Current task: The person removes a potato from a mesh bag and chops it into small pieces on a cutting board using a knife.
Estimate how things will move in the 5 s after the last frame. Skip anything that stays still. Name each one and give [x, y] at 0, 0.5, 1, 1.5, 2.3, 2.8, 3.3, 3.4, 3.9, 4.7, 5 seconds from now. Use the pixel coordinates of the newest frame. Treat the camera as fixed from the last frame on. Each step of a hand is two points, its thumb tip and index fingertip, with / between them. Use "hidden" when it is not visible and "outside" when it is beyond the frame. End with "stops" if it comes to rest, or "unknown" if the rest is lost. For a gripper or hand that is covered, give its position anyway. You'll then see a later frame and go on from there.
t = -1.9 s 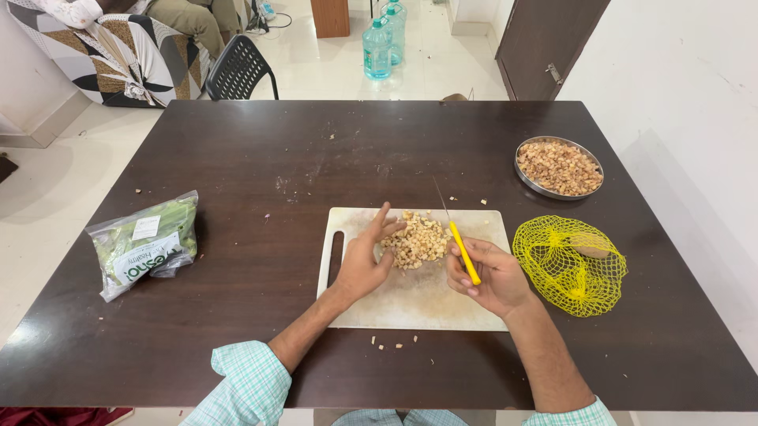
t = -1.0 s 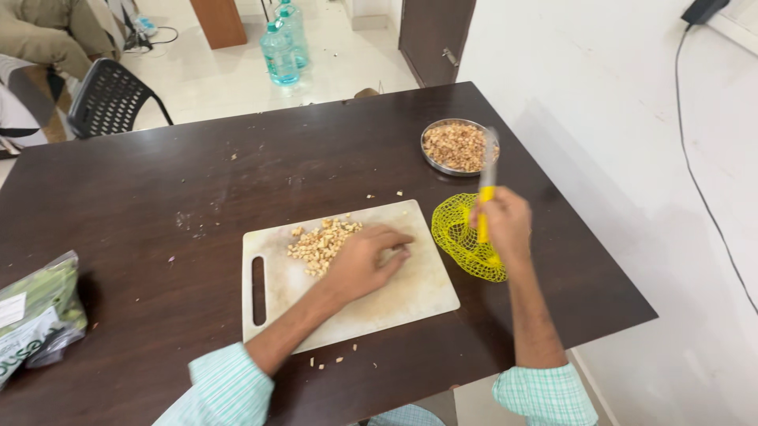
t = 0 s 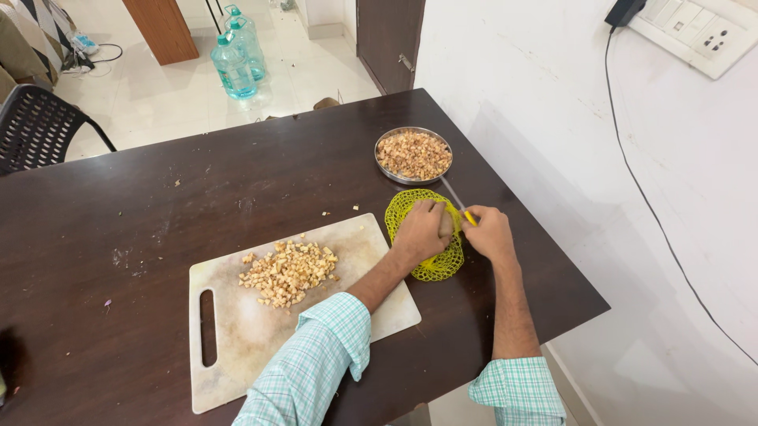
yellow-handled knife: [463, 209] [533, 220] [539, 236] [445, 269] [433, 292] [411, 289] [402, 285] [394, 284] [377, 295] stops
brown potato: [443, 224] [394, 237] [341, 269] [359, 279] [357, 272] [361, 269] [356, 271] stops
yellow mesh bag: [424, 234] [546, 263] stops
left hand: [448, 236]/[445, 201] [402, 254]/[393, 214] [354, 287]/[345, 249] [371, 299]/[369, 258] [369, 295]/[370, 252] [365, 292]/[362, 248] [365, 293]/[354, 255] [365, 292]/[354, 256] stops
right hand: [465, 219]/[465, 211] [524, 228]/[535, 217] [532, 237]/[538, 234] [437, 274]/[437, 247] [425, 290]/[417, 257] [416, 304]/[403, 272] [405, 303]/[403, 275] [399, 305]/[395, 270] [384, 323]/[379, 282] [382, 316]/[378, 281] [383, 313]/[378, 278]

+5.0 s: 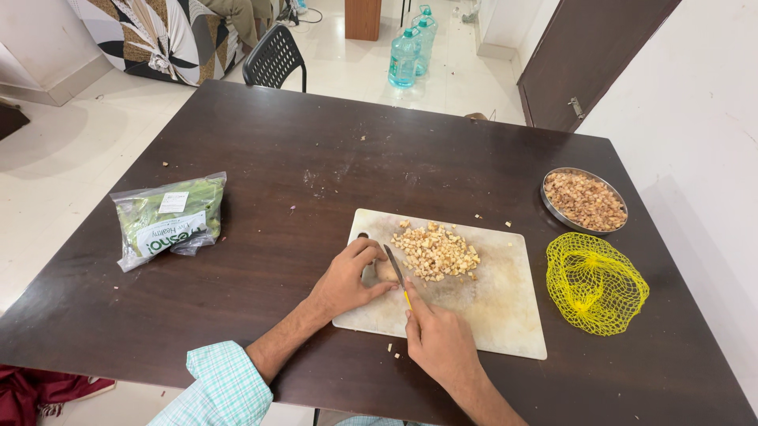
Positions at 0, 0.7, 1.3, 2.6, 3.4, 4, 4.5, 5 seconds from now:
yellow-handled knife: [405, 291] [404, 290] [405, 289] hidden [396, 310] [462, 305] [471, 255] [476, 254]
brown potato: [387, 271] [387, 270] [388, 269] [374, 271] [396, 282] [394, 274] [405, 269] [405, 269]
cut potato half: hidden hidden hidden hidden hidden [379, 278] [374, 274] [371, 251]
left hand: [393, 287]/[383, 258] [395, 289]/[383, 259] [394, 288]/[385, 258] [384, 285]/[380, 265] [391, 293]/[405, 263] [391, 298]/[400, 254] [380, 304]/[380, 234] [376, 279]/[361, 214]
right hand: [410, 316]/[407, 280] [408, 313]/[405, 278] [412, 314]/[406, 273] [400, 293]/[393, 289] [406, 349]/[406, 300] [472, 335]/[462, 294] [471, 276]/[472, 243] [477, 274]/[478, 241]

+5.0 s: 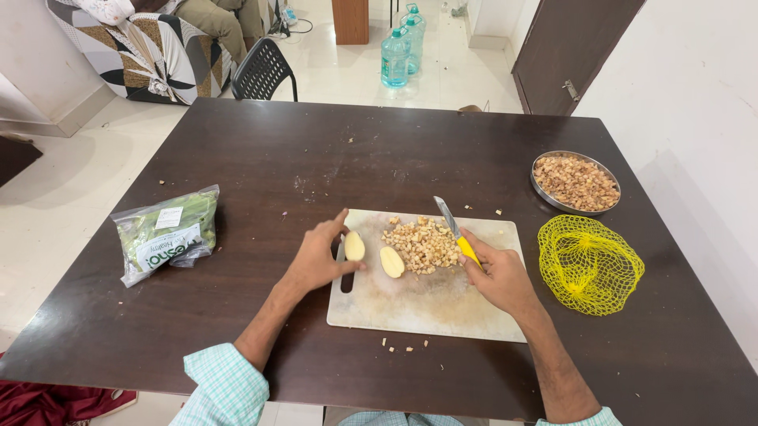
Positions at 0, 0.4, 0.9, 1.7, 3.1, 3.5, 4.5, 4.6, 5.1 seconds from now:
yellow-handled knife: [459, 240] [456, 242] [446, 248] [422, 270] [421, 322] [404, 294] [413, 294] [409, 293] [403, 289]
brown potato: [392, 262] [392, 262] [386, 259] [383, 273] stops
left hand: [363, 273]/[346, 211] [371, 270]/[355, 211] [392, 282]/[384, 239] [390, 293]/[379, 256] stops
right hand: [461, 260]/[461, 228] [457, 264]/[458, 230] [451, 268]/[448, 238] [428, 290]/[419, 252] [428, 357]/[423, 312] [409, 311]/[406, 279] [418, 322]/[413, 284] [414, 314]/[412, 279] [407, 312]/[404, 277]

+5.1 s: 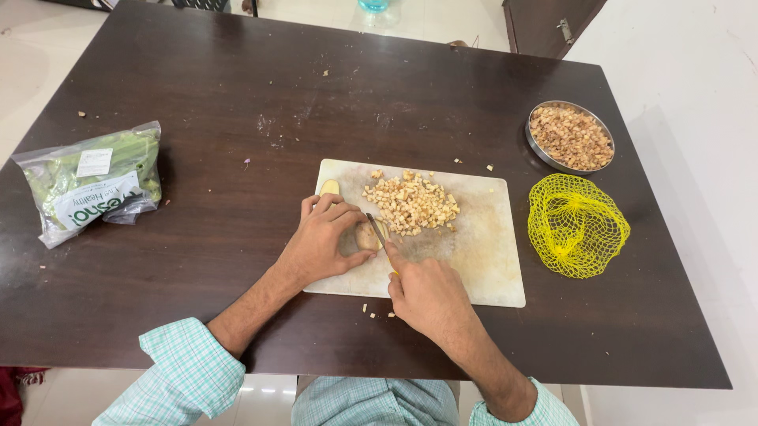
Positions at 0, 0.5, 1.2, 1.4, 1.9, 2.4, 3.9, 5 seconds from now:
yellow-handled knife: [390, 254] [377, 240] [389, 249] [385, 247] [376, 234] [402, 302] [403, 292] [374, 245]
right hand: [393, 280]/[391, 241] [384, 273]/[381, 236] [396, 274]/[392, 238] [393, 275]/[389, 238] [386, 267]/[381, 232] [416, 349]/[407, 296] [414, 343]/[403, 292] [380, 271]/[376, 234]

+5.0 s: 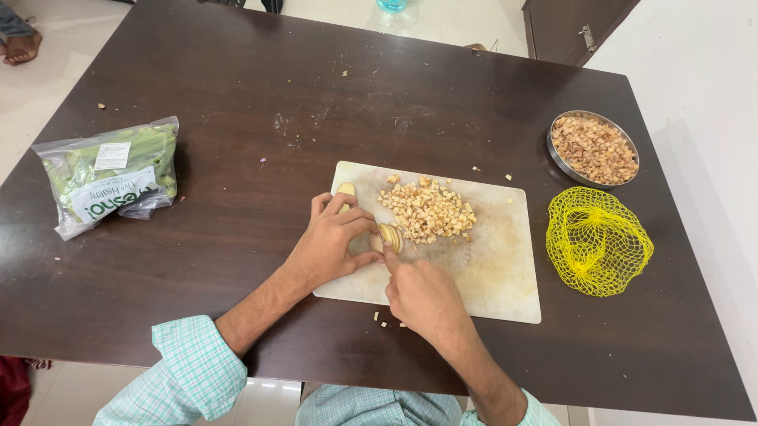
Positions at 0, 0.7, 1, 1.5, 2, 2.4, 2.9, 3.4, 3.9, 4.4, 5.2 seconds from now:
yellow-handled knife: [387, 256] [415, 299] [406, 277] [395, 270] [406, 311] [404, 279] [394, 268] [398, 299] [450, 294] [453, 286] [453, 286]
left hand: [379, 260]/[374, 233] [385, 271]/[375, 241] [384, 270]/[376, 241] [383, 271]/[375, 241] [383, 269]/[376, 242] [382, 267]/[375, 242] [380, 269]/[373, 244] [379, 262]/[372, 242] [407, 280]/[402, 226] [390, 261]/[398, 236] [399, 254]/[401, 246]
right hand: [393, 284]/[389, 245] [423, 345]/[419, 293] [411, 318]/[408, 270] [406, 310]/[400, 263] [418, 356]/[415, 305] [409, 313]/[409, 270] [402, 304]/[399, 263] [406, 342]/[406, 293] [454, 322]/[450, 280] [454, 314]/[454, 275] [452, 313]/[454, 274]

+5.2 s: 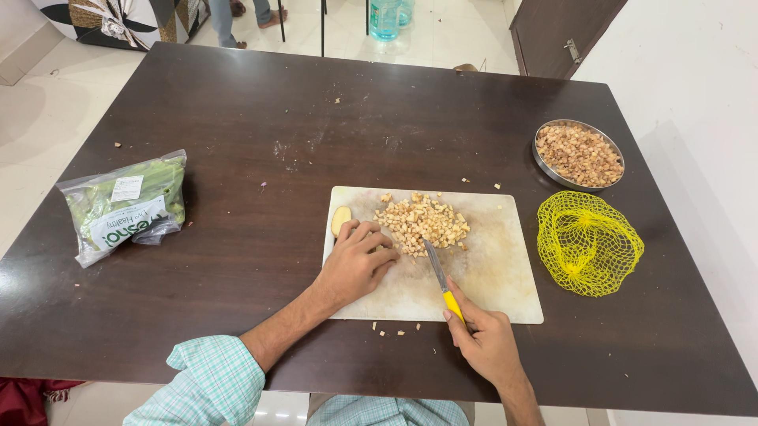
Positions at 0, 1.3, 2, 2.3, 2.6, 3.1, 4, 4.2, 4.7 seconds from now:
yellow-handled knife: [447, 291] [446, 291] [445, 287] [427, 307] [441, 285] [436, 293] [416, 292] stops
left hand: [393, 263]/[394, 256] [396, 268]/[394, 259] [390, 264]/[387, 257] [380, 244]/[375, 239] [384, 251]/[380, 246] [385, 269]/[388, 261] stops
right hand: [447, 317]/[447, 279] [448, 317]/[448, 279] [446, 306]/[442, 280] [439, 327]/[434, 301] [447, 305]/[443, 281] [442, 316]/[444, 292] [422, 319]/[418, 290] stops

